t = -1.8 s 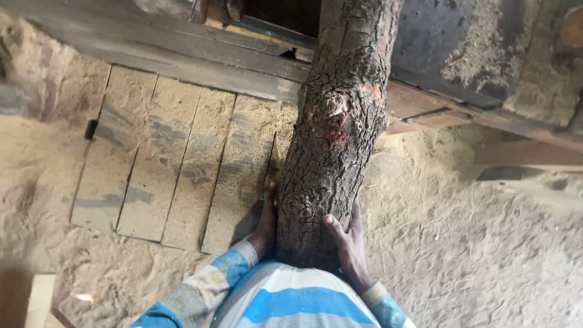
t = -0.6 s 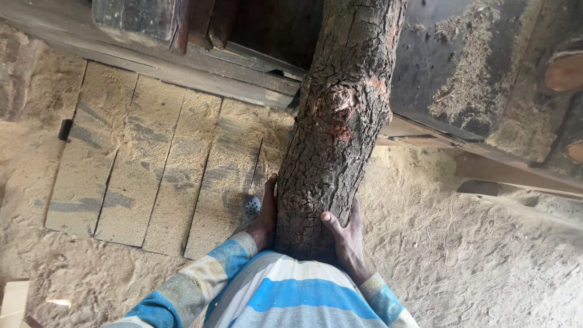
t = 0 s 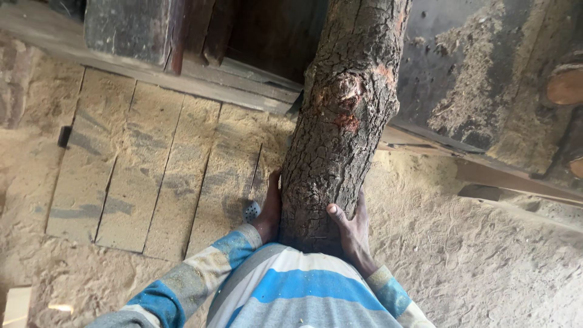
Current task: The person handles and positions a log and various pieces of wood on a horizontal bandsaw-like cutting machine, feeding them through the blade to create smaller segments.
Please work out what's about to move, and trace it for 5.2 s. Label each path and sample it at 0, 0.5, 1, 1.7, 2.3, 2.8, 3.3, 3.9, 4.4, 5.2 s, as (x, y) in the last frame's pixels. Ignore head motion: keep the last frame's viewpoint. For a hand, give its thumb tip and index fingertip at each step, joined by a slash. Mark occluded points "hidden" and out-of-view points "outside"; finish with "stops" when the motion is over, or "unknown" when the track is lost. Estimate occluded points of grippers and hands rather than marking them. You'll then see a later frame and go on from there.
bark-covered log: (344, 118) (356, 85) (366, 43) outside outside outside outside outside outside outside
left hand: (276, 170)/(304, 178) (284, 136)/(309, 146) (294, 97)/(314, 108) (347, 34)/(321, 63) outside/(321, 34) outside/(332, 10) outside outside outside outside
right hand: (331, 209)/(364, 189) (341, 173)/(375, 157) (354, 120)/(378, 108) (376, 45)/(391, 40) outside/(396, 1) outside outside outside outside outside

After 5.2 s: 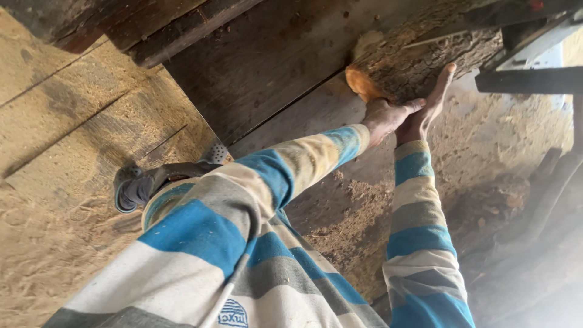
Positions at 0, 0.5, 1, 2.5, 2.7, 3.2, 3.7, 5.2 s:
bark-covered log: (428, 55) (423, 42) (412, 73) (337, 130) (337, 130) (279, 156) (162, 211) (144, 222)
left hand: (423, 101)/(395, 109) (429, 95)/(400, 101) (361, 139)/(358, 137) (276, 140)/(273, 107) (292, 125)/(290, 105) (210, 168)/(221, 135) (23, 293)/(54, 225) outside/(21, 252)
right hand: (454, 73)/(440, 59) (460, 70)/(450, 53) (423, 88)/(431, 78) (313, 237)/(308, 230) (332, 170)/(342, 164) (244, 197)/(283, 187) (66, 307)/(151, 264) (47, 325)/(132, 282)

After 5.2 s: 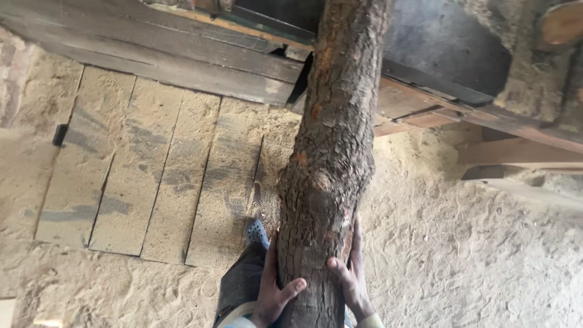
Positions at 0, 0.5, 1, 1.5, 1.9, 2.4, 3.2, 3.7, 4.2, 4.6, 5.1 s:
bark-covered log: (332, 155) (331, 155) (332, 169) (325, 153) (321, 142) (324, 137) (328, 126) (333, 113) (340, 93) (343, 75) (356, 51)
left hand: (304, 280)/(276, 233) (306, 272)/(279, 224) (303, 305)/(274, 253) (302, 270)/(273, 226) (302, 256)/(267, 214) (303, 243)/(273, 205) (306, 230)/(275, 192) (309, 216)/(279, 176) (317, 198)/(283, 159) (322, 179)/(287, 145) (336, 155)/(298, 121)
right hand: (332, 260)/(359, 218) (333, 252)/(359, 209) (330, 282)/(357, 237) (329, 249)/(356, 210) (303, 265)/(348, 222) (299, 256)/(349, 215) (303, 243)/(353, 203) (307, 229)/(357, 189) (313, 210)/(364, 170) (319, 190)/(368, 153) (333, 163)/(380, 128)

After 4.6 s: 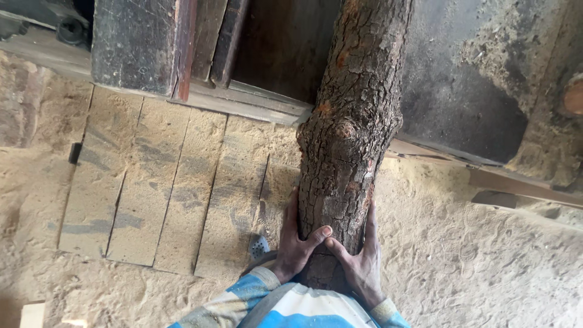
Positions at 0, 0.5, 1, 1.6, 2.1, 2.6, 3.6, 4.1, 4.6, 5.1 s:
bark-covered log: (351, 128) (362, 108) (366, 95) (379, 102) (385, 99) (402, 70) outside outside outside outside
left hand: (329, 231)/(294, 189) (343, 207)/(305, 166) (348, 186)/(310, 151) (365, 214)/(318, 176) (369, 215)/(320, 175) (390, 174)/(338, 142) (415, 44)/(359, 31) outside outside outside
right hand: (327, 241)/(376, 201) (341, 215)/(388, 176) (348, 194)/(390, 159) (369, 221)/(408, 183) (377, 213)/(408, 176) (401, 170)/(426, 135) (428, 38)/(458, 16) outside outside outside

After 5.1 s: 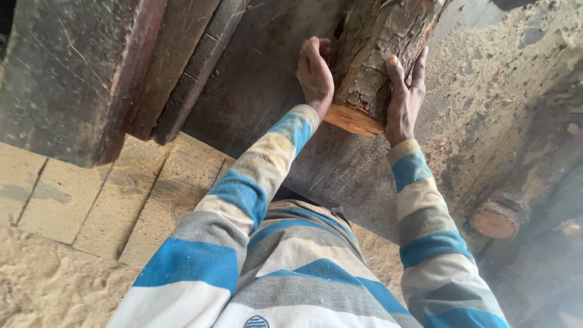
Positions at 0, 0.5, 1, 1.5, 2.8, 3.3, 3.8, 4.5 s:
bark-covered log: (387, 55) (392, 40) (404, 4) outside (346, 195) (300, 223) stops
wide dark plank with reddish edge: (75, 80) (75, 80) (75, 80) (75, 80) (75, 80) (75, 80) (118, 130) (182, 134)
left hand: (312, 41)/(326, 43) (302, 88)/(316, 92) (285, 147)/(289, 148) (254, 184)/(253, 181) unknown
right hand: (394, 62)/(430, 46) (410, 42)/(449, 27) outside outside outside/(326, 318) outside (106, 189)/(79, 189) (169, 164)/(165, 156)

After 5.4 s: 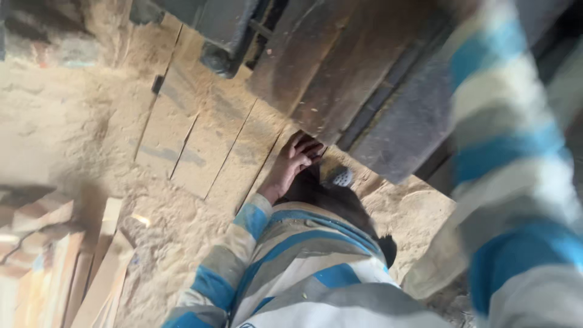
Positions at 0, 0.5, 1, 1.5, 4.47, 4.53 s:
wide dark plank with reddish edge: (402, 101) (456, 78) (430, 53) (388, 28) (462, 61) (462, 61)
brown wooden plank: (351, 68) (351, 68) (357, 34) outside (401, 39) (401, 39)
narrow dark wooden strip: (383, 87) (383, 87) (383, 87) outside (442, 36) (442, 36)
left hand: (307, 162)/(306, 132) (301, 126)/(308, 115) (304, 139)/(261, 118) (292, 121)/(248, 92) outside outside

